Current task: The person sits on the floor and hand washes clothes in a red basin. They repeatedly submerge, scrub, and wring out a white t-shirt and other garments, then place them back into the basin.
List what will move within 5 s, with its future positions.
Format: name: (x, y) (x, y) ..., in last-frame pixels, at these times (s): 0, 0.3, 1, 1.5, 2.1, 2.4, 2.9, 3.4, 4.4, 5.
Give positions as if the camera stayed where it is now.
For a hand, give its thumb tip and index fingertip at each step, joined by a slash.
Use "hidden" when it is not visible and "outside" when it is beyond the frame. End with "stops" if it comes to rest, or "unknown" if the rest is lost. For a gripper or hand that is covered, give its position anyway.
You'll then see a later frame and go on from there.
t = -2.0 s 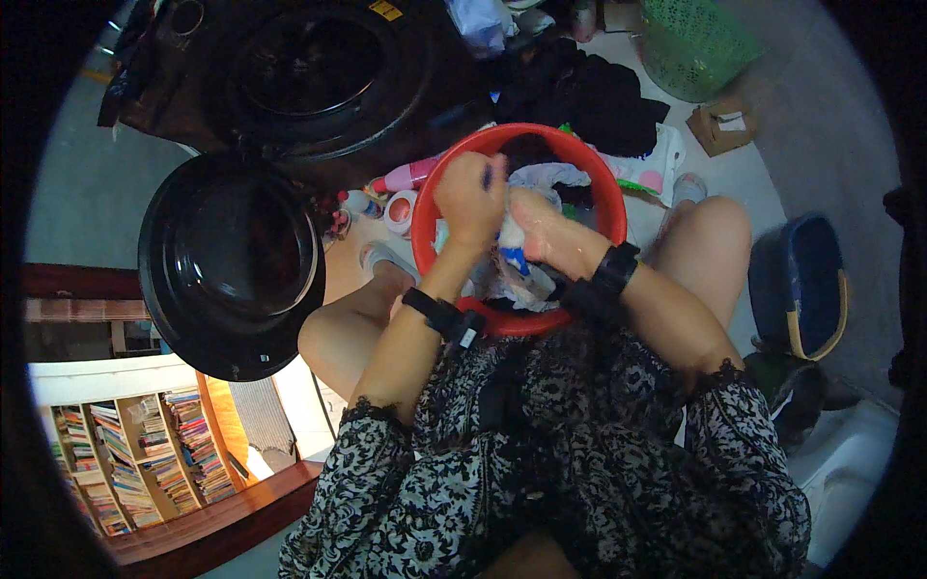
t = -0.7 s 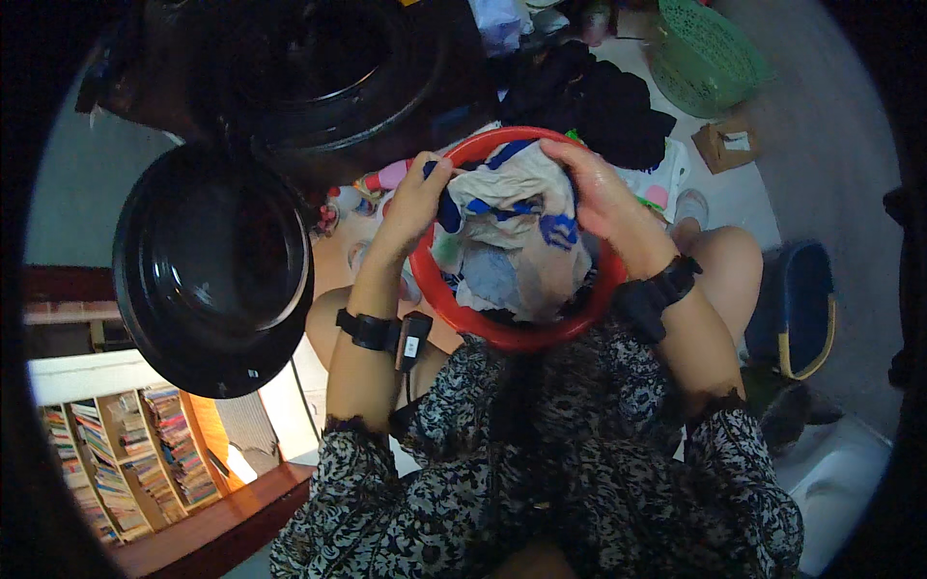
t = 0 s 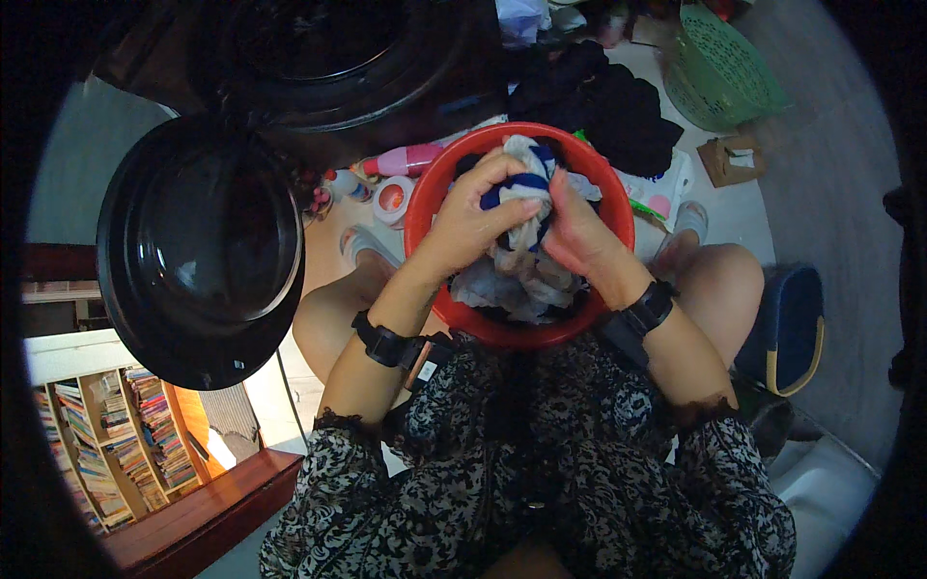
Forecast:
white t-shirt with blue Lee logo and navy trim: (521, 195) (516, 211) (509, 207) (558, 202) (545, 186) (519, 207) (530, 237) (527, 224) (565, 280) (587, 232)
left hand: (529, 208)/(523, 185) (528, 216)/(525, 142) (502, 144)/(521, 149) (560, 256)/(562, 237) (522, 213)/(514, 186) (499, 187)/(505, 152) (481, 179)/(507, 144) (544, 198)/(531, 189) (538, 268)/(534, 260) (535, 214)/(526, 196)
right hand: (532, 180)/(515, 156) (493, 245)/(490, 220) (499, 230)/(505, 213) (540, 155)/(540, 176) (586, 129)/(585, 134) (539, 182)/(539, 155) (519, 223)/(492, 229) (498, 252)/(510, 232) (577, 258)/(586, 237) (594, 210)/(583, 203)

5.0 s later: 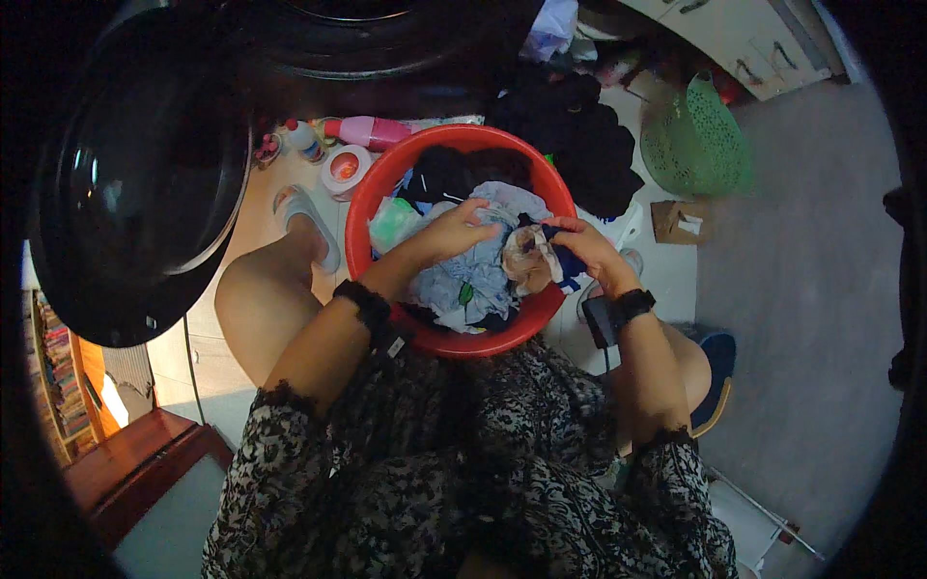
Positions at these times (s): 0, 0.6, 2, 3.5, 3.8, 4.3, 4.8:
white t-shirt with blue Lee logo and navy trim: (539, 258) (510, 212) (541, 203) (502, 217) (498, 209) (507, 198) (499, 213)
left hand: (496, 228)/(488, 206) (495, 176)/(492, 159) (552, 213)/(545, 179) (474, 155)/(531, 134) (521, 163)/(519, 158) (516, 132)/(521, 138) (526, 161)/(533, 156)
right hand: (551, 239)/(540, 228) (559, 196)/(521, 200) (547, 178)/(514, 168) (535, 186)/(473, 215) (472, 234)/(464, 210) (480, 217)/(481, 191) (512, 208)/(467, 223)

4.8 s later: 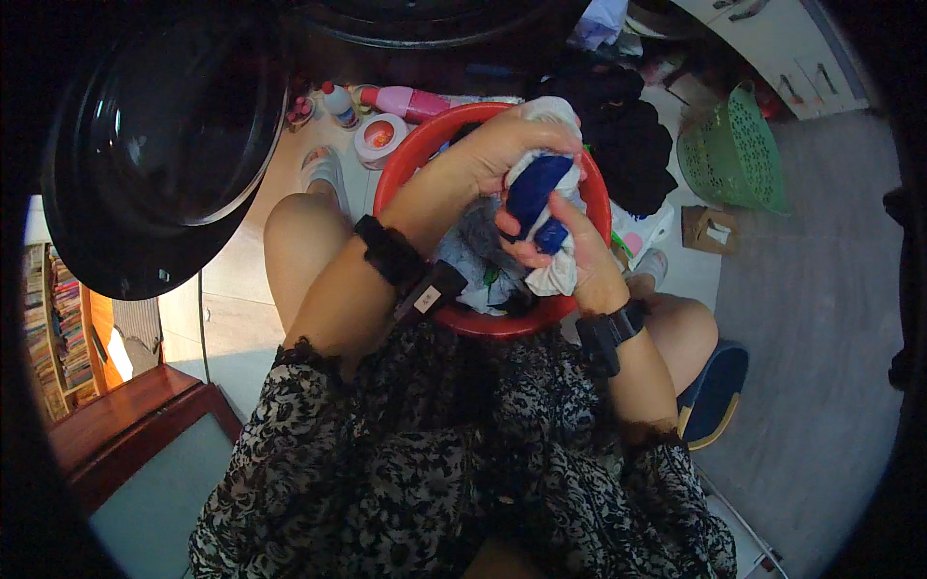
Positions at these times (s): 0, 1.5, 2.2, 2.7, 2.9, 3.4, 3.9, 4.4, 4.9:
white t-shirt with blue Lee logo and navy trim: (543, 193) (533, 166) (525, 174) (520, 181) (509, 208) (528, 175) (503, 223) (499, 229) (496, 228)
left hand: (576, 144)/(582, 140) (560, 155)/(550, 139) (490, 104)/(505, 118) (502, 150)/(503, 157) (495, 137)/(497, 146) (443, 110)/(446, 81) (416, 238)/(418, 212) (416, 265)/(416, 247) (443, 240)/(437, 243)
right hand: (558, 189)/(509, 199) (502, 210)/(531, 184) (553, 194)/(528, 176) (548, 197)/(542, 173) (539, 195)/(529, 185) (647, 183)/(635, 168) (575, 254)/(570, 251) (561, 285)/(570, 280) (516, 226)/(522, 218)

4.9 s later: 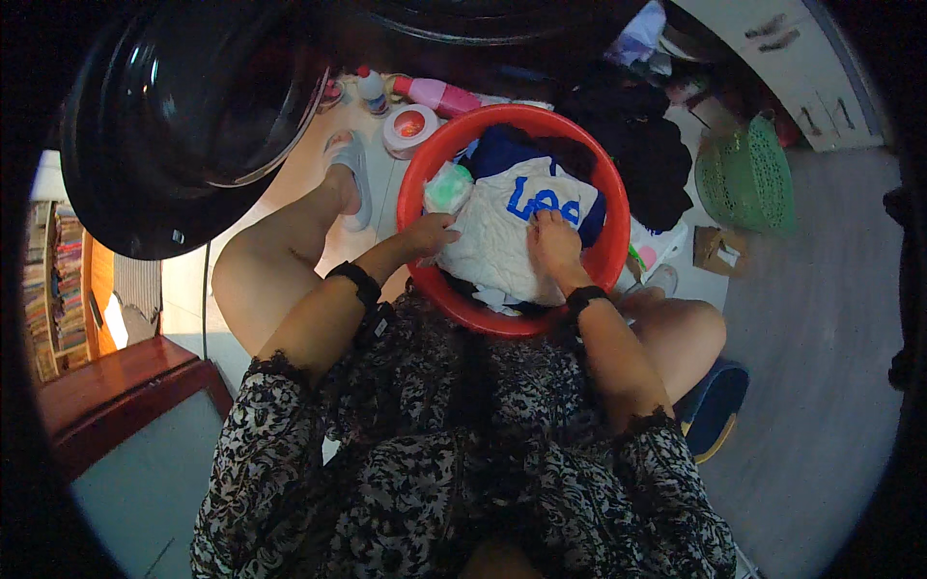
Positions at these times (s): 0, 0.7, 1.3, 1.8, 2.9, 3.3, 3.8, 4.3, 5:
white t-shirt with blue Lee logo and navy trim: (514, 229) (543, 151) (512, 172) (540, 204) (566, 183) (557, 163) (592, 191) (578, 190) (570, 178)
left hand: (461, 235)/(454, 238) (438, 90)/(447, 96) (449, 87)/(464, 89) (500, 218)/(506, 181) (511, 128)/(516, 126) (490, 86)/(510, 73) (551, 192)/(557, 158) (525, 122)/(553, 139) (508, 97)/(544, 123)
right hand: (534, 228)/(541, 221) (706, 173)/(697, 175) (629, 234)/(625, 218) (601, 181)/(595, 173) (703, 167)/(678, 154) (710, 175)/(680, 155) (691, 172)/(640, 146) (710, 181)/(677, 150) (692, 176)/(673, 172)

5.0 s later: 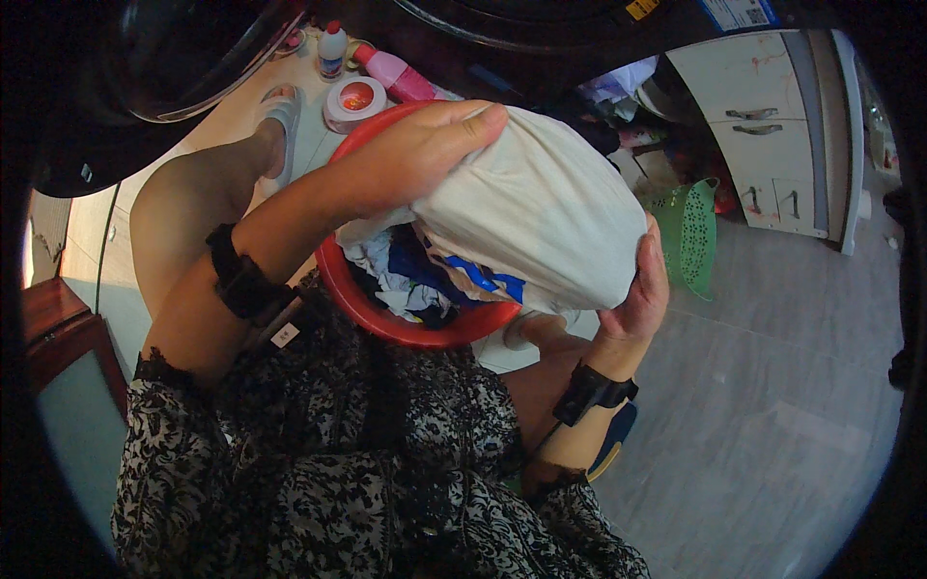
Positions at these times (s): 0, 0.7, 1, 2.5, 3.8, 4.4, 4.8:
white t-shirt with blue Lee logo and navy trim: (533, 210) (465, 142) (501, 126) (487, 190) (524, 265) (514, 289) (511, 295)
green soap bar: hidden hidden hidden hidden (509, 198) (559, 235) (532, 266)
left hand: (506, 110)/(526, 147) (425, 43)/(483, 83) outside/(444, 11) (438, 115)/(454, 87) (492, 224)/(516, 182) (534, 242)/(572, 216) (502, 291)/(539, 255)
right hand: (651, 238)/(632, 229) (512, 225)/(514, 198) (634, 227)/(618, 206) (566, 261)/(557, 242) (541, 273)/(523, 250) (525, 277)/(508, 250) (524, 276)/(508, 250)

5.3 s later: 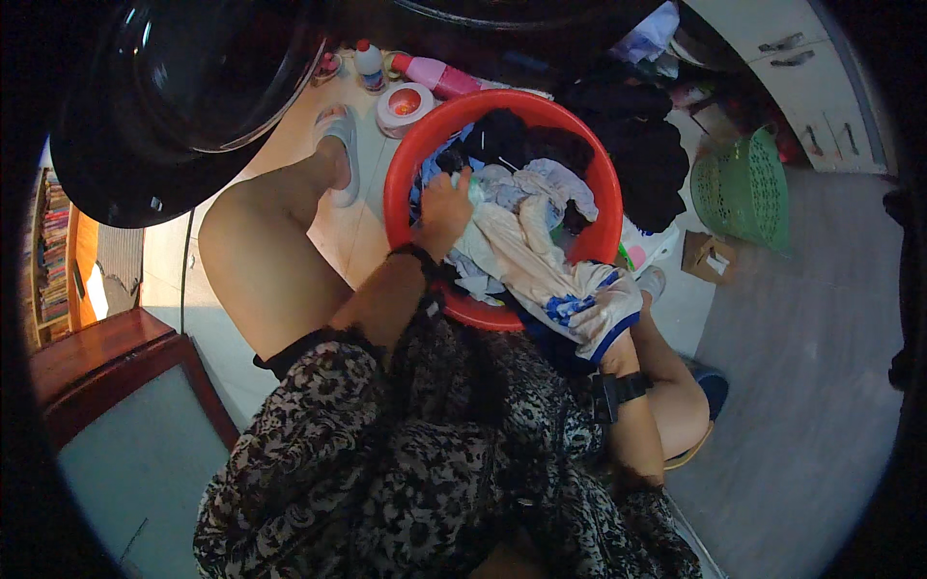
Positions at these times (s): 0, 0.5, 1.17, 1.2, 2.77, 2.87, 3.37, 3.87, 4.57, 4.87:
white t-shirt with blue Lee logo and navy trim: (558, 282) (556, 285) (561, 277) (562, 277) (534, 238) (535, 231) (533, 233) (530, 248) (515, 235) (526, 247)
green soap bar: (471, 190) (518, 215) (459, 196) (462, 198) (444, 189) stops
left hand: (467, 204)/(473, 170) (501, 221)/(525, 200) (462, 213)/(468, 171) (461, 210)/(464, 166) (573, 212)/(566, 196) (567, 180)/(556, 169) (572, 194)/(563, 187) (589, 216)/(578, 208) (572, 184)/(558, 178) (576, 194)/(566, 188)
right hand: (610, 287)/(592, 268) (602, 288)/(585, 271) (600, 272)/(587, 258) (601, 271)/(588, 257) (543, 195)/(534, 190) (545, 188)/(523, 184) (539, 198)/(522, 195) (534, 184)/(515, 185) (524, 179)/(505, 177) (530, 174)/(506, 174)

